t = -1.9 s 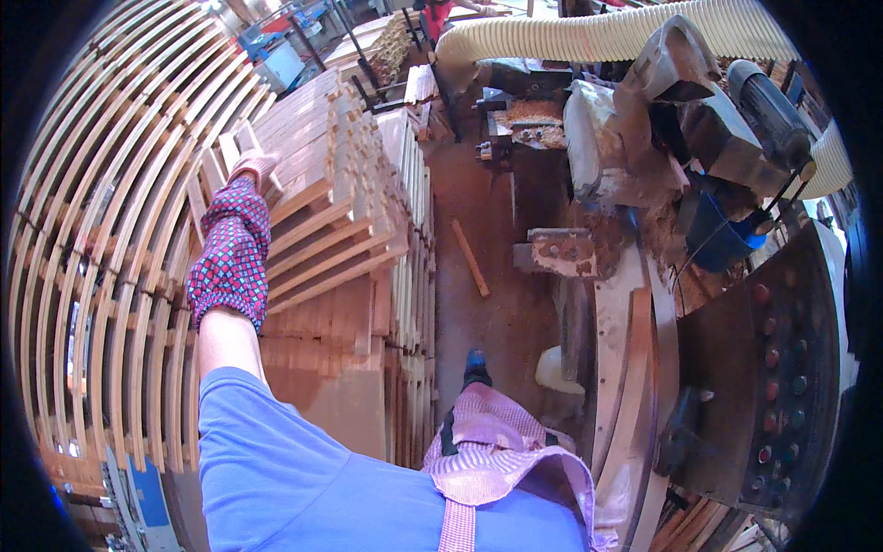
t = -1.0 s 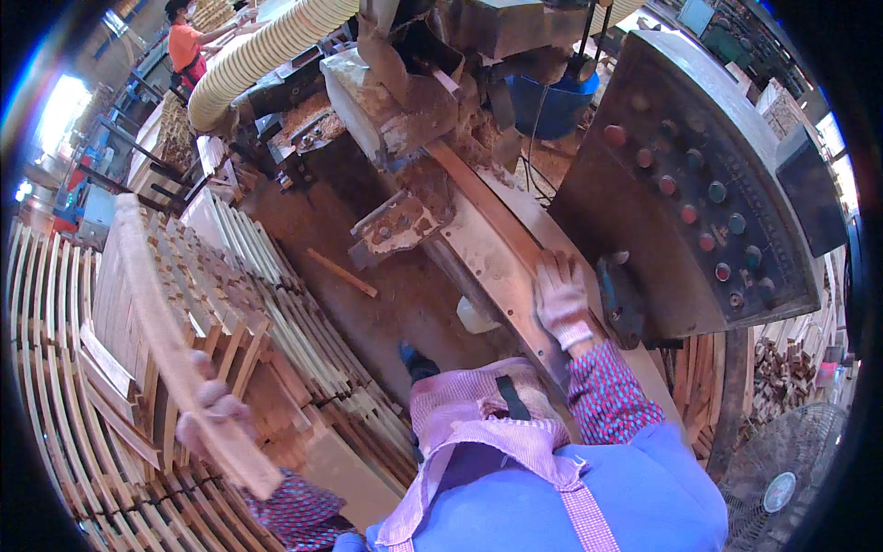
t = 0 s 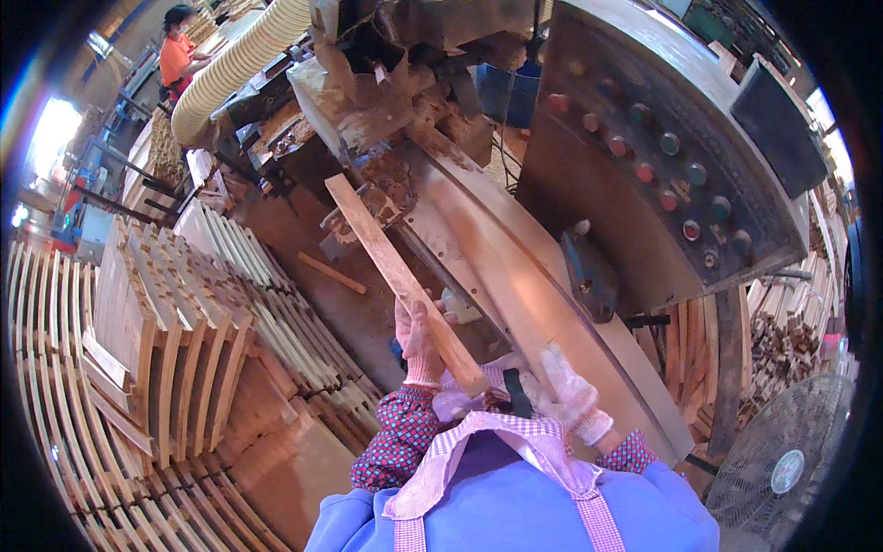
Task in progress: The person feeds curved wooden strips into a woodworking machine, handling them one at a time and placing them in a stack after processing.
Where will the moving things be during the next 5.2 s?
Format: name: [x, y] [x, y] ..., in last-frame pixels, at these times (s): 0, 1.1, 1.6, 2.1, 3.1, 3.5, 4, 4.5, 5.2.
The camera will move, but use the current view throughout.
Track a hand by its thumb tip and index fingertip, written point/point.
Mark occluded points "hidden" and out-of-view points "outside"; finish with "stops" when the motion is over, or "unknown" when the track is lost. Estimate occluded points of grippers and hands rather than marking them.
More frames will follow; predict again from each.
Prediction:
curved wooden strip: [400, 276] [513, 266] [422, 161] hidden hidden hidden hidden hidden hidden
curved wooden strip: hidden [100, 363] [93, 355] [275, 251] [371, 185] hidden hidden hidden hidden
curved wooden strip: hidden hidden hidden [101, 398] [157, 388] [411, 260] [507, 274] [463, 215] [418, 156]
curved wooden strip: hidden hidden hidden hidden hidden [108, 369] [106, 386] [219, 335] [393, 237]
curved wooden strip: hidden hidden hidden hidden hidden [105, 376] [105, 392] [211, 340] [375, 264]
curved wooden strip: hidden hidden hidden hidden hidden [103, 380] [105, 398] [210, 352] [350, 259]
left hand: [420, 303]/[414, 288] [136, 318]/[102, 326] [106, 364]/[112, 368] [174, 390]/[146, 382] [214, 380]/[200, 379] [115, 361]/[96, 390] [99, 387]/[106, 386] [231, 399]/[241, 338] [415, 336]/[418, 294]
right hand: [537, 390]/[545, 353] [552, 343]/[552, 311] [438, 188]/[435, 170] [384, 352]/[369, 293] [302, 363]/[272, 312] [497, 347]/[489, 297] [527, 335]/[531, 298] [525, 299]/[533, 265] [453, 347]/[452, 298]

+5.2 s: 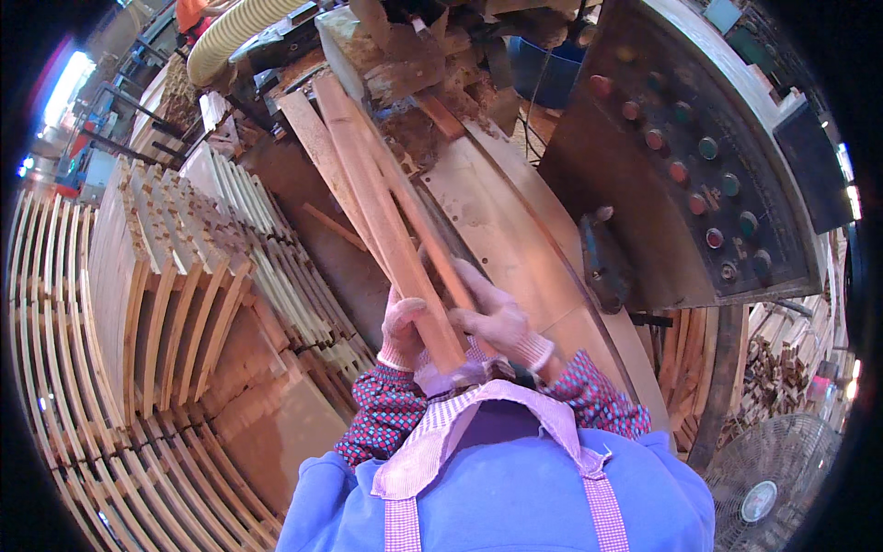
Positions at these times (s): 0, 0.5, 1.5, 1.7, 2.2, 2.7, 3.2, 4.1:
curved wooden strip: [403, 196] [472, 154] hidden hidden hidden hidden hidden hidden
curved wooden strip: [384, 221] [356, 194] [461, 142] [439, 119] [399, 127] hidden hidden hidden
curved wooden strip: [356, 214] [314, 213] [385, 223] [372, 214] [500, 254] [448, 138] [406, 119] hidden
curved wooden strip: hidden hidden hidden hidden hidden [93, 342] [87, 352] [496, 201]
curved wooden strip: hidden hidden hidden hidden hidden hidden [79, 357] [391, 275]
left hand: [416, 302]/[423, 258] [418, 301]/[412, 258] [450, 289]/[439, 260] [444, 279]/[428, 253] [368, 326]/[338, 286] [108, 384]/[91, 398] [102, 390]/[100, 398] [427, 302]/[436, 290]
right hand: [454, 318]/[458, 266] [508, 215]/[508, 192] [502, 207]/[496, 185] [468, 170]/[469, 147] [556, 354]/[567, 323] [513, 191]/[509, 166] [421, 230]/[417, 211] [544, 287]/[549, 258]

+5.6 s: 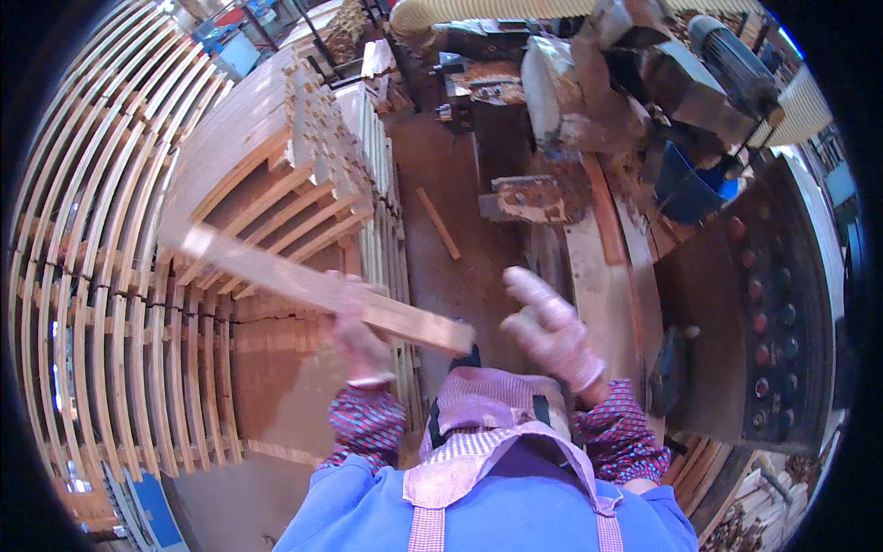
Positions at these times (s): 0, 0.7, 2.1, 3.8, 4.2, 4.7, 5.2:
curved wooden strip: [324, 287] [607, 243] hidden hidden hidden hidden hidden
curved wooden strip: [322, 297] [499, 270] [607, 202] hidden hidden hidden hidden
curved wooden strip: hidden hidden [247, 232] [621, 288] [614, 214] [644, 238] [644, 238]
curved wooden strip: hidden hidden hidden [223, 181] [275, 220] [568, 272] [617, 395]
curved wooden strip: hidden hidden hidden [218, 174] [273, 227] [500, 243] [509, 273]
left hand: [349, 295]/[340, 275] [518, 307]/[519, 301] [263, 231]/[276, 215] [252, 164]/[230, 155] [273, 207]/[286, 199] [516, 296]/[521, 293] [524, 312]/[524, 311]
right hand: [510, 333]/[513, 288] [610, 327]/[618, 302] [600, 236]/[606, 220] [611, 389]/[632, 365] [603, 263]/[614, 243] [568, 416]/[597, 377] [583, 482]/[614, 461]

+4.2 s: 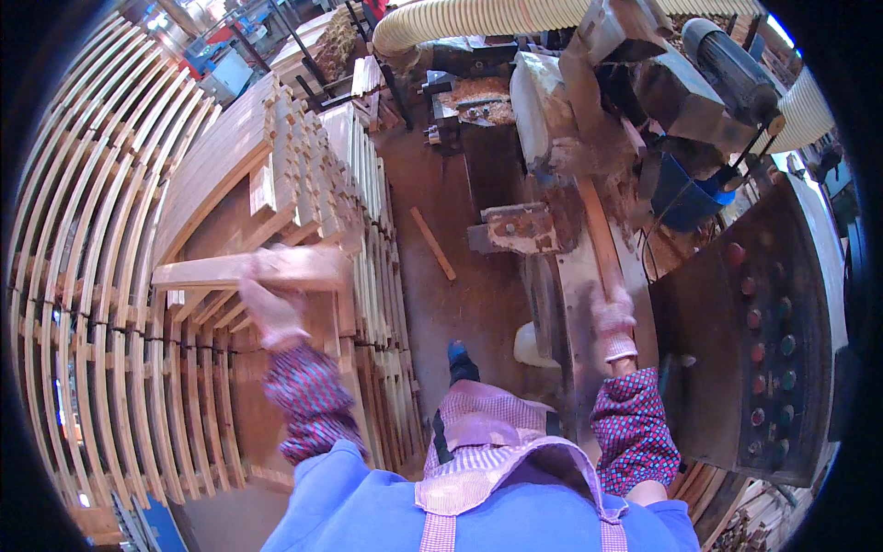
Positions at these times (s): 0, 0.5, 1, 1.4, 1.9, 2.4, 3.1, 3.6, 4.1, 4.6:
curved wooden strip: [602, 241] [631, 275] [631, 275] [631, 275] hidden hidden hidden hidden hidden hidden
curved wooden strip: [255, 266] [555, 305] [610, 419] [607, 328] [601, 237] [597, 206] hidden hidden hidden hidden
curved wooden strip: [252, 277] [498, 298] [515, 321] [527, 314] [465, 284] [423, 304] [428, 307] [428, 343] [451, 353] [444, 314]
wooden-handled brush: [632, 134] [632, 134] [632, 134] [632, 134] [632, 134] [642, 112] [648, 106] [699, 124] [643, 334] [720, 215]
left hand: [251, 258]/[264, 247] [500, 337]/[506, 330] [510, 348]/[511, 345] [521, 340]/[520, 334] [477, 334]/[477, 328] [448, 355]/[446, 346] [447, 364]/[447, 360] [447, 378]/[447, 372] [459, 387]/[460, 383] [457, 358]/[458, 353]
right hand: [592, 290]/[603, 268] [557, 449]/[587, 409] [578, 505]/[608, 484] [593, 424]/[614, 404] [606, 295]/[615, 278] [634, 104]/[635, 101] [639, 94]/[636, 94] [725, 121]/[715, 116] [657, 339]/[653, 329] [739, 226]/[733, 211]

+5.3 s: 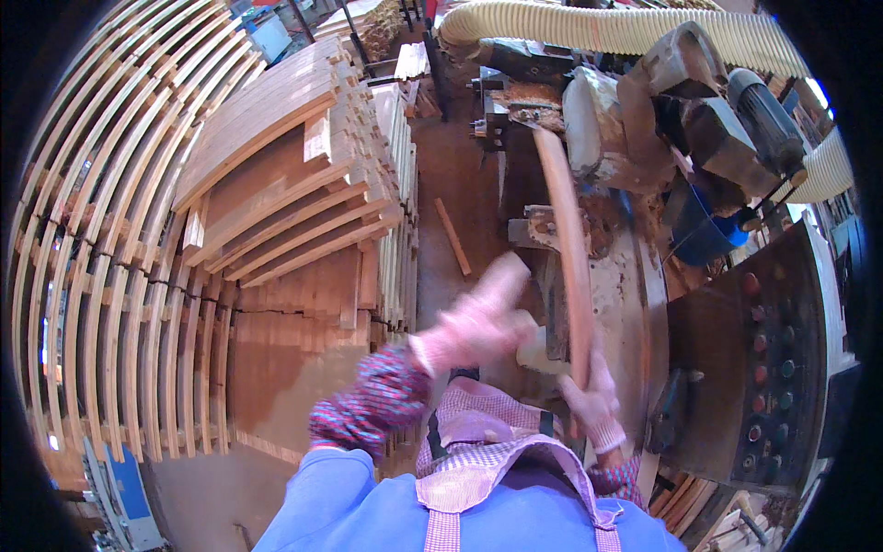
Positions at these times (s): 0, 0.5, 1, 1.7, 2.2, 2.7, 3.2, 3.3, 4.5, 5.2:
curved wooden strip: [574, 255] [632, 325] [655, 251] hidden hidden hidden hidden hidden hidden hidden
curved wooden strip: hidden [262, 137] [364, 244] [639, 304] [642, 253] hidden hidden hidden hidden hidden
curved wooden strip: hidden hidden [386, 248] [589, 304] [585, 277] [631, 281] [652, 244] [652, 244] hidden hidden
curved wooden strip: hidden hidden hidden hidden hidden [248, 140] [315, 210] [472, 252] [640, 226] hidden
curved wooden strip: hidden hidden hidden hidden hidden hidden [292, 220] [401, 249] [602, 311] [630, 234]
left hand: [500, 268]/[491, 238] [259, 147]/[249, 137] [341, 254]/[352, 231] [567, 336]/[564, 336] [568, 327]/[564, 310] [272, 132]/[256, 128] [298, 199]/[313, 191] [414, 268]/[426, 250] [530, 288]/[508, 239] [265, 123]/[266, 124]
right hand: [563, 384]/[594, 339] [613, 404]/[632, 389] [552, 308]/[562, 266] [615, 390]/[631, 371] [571, 395]/[591, 356] [621, 359]/[631, 336] [572, 277]/[576, 251] [503, 365]/[518, 305] [580, 421]/[608, 389] [626, 266]/[637, 247]

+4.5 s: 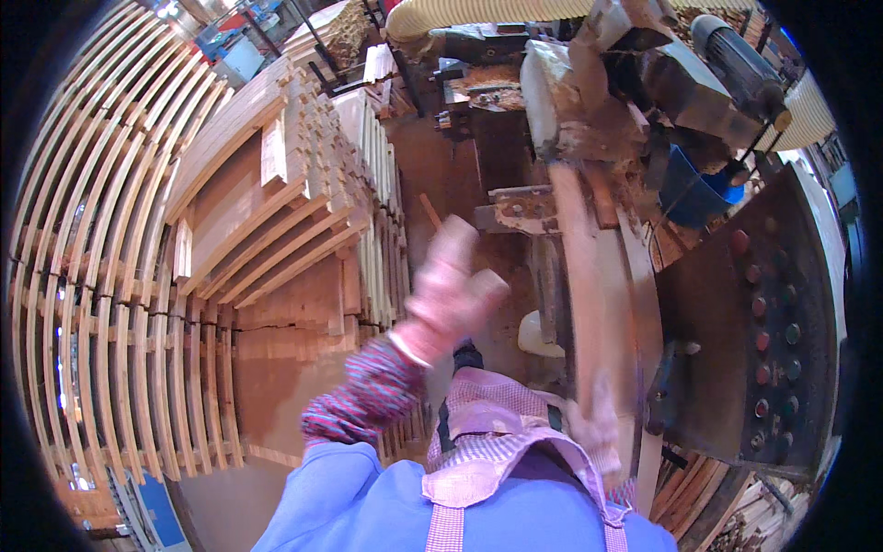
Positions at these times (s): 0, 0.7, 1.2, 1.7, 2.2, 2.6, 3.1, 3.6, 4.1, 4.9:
curved wooden strip: [584, 290] [608, 206] hidden hidden hidden hidden hidden hidden hidden hidden
curved wooden strip: hidden [236, 161] [439, 222] [621, 270] [617, 212] hidden hidden hidden hidden hidden
curved wooden strip: hidden [231, 157] [418, 222] [492, 272] [537, 265] [618, 286] [608, 207] hidden hidden hidden
curved wooden strip: hidden hidden hidden hidden hidden [225, 155] [235, 168] [427, 230] [614, 268] [600, 179]
curved wooden strip: hidden hidden hidden hidden hidden hidden [232, 158] [421, 236] [478, 264] [617, 322]
left hand: [489, 277]/[462, 230] [234, 152]/[237, 152] [445, 297]/[462, 281] [503, 316]/[510, 310] [532, 327]/[526, 300] [246, 144]/[226, 141] [244, 153]/[241, 148] [442, 299]/[456, 296] [492, 319]/[492, 319] [259, 116]/[255, 128]
right hand: [572, 407]/[599, 371] [608, 240]/[618, 218] [481, 375]/[505, 304] [610, 351]/[625, 328] [555, 390]/[572, 350] [611, 377]/[626, 351] [601, 242]/[608, 218] [480, 385]/[504, 320] [613, 358]/[626, 334] [601, 405]/[623, 379]

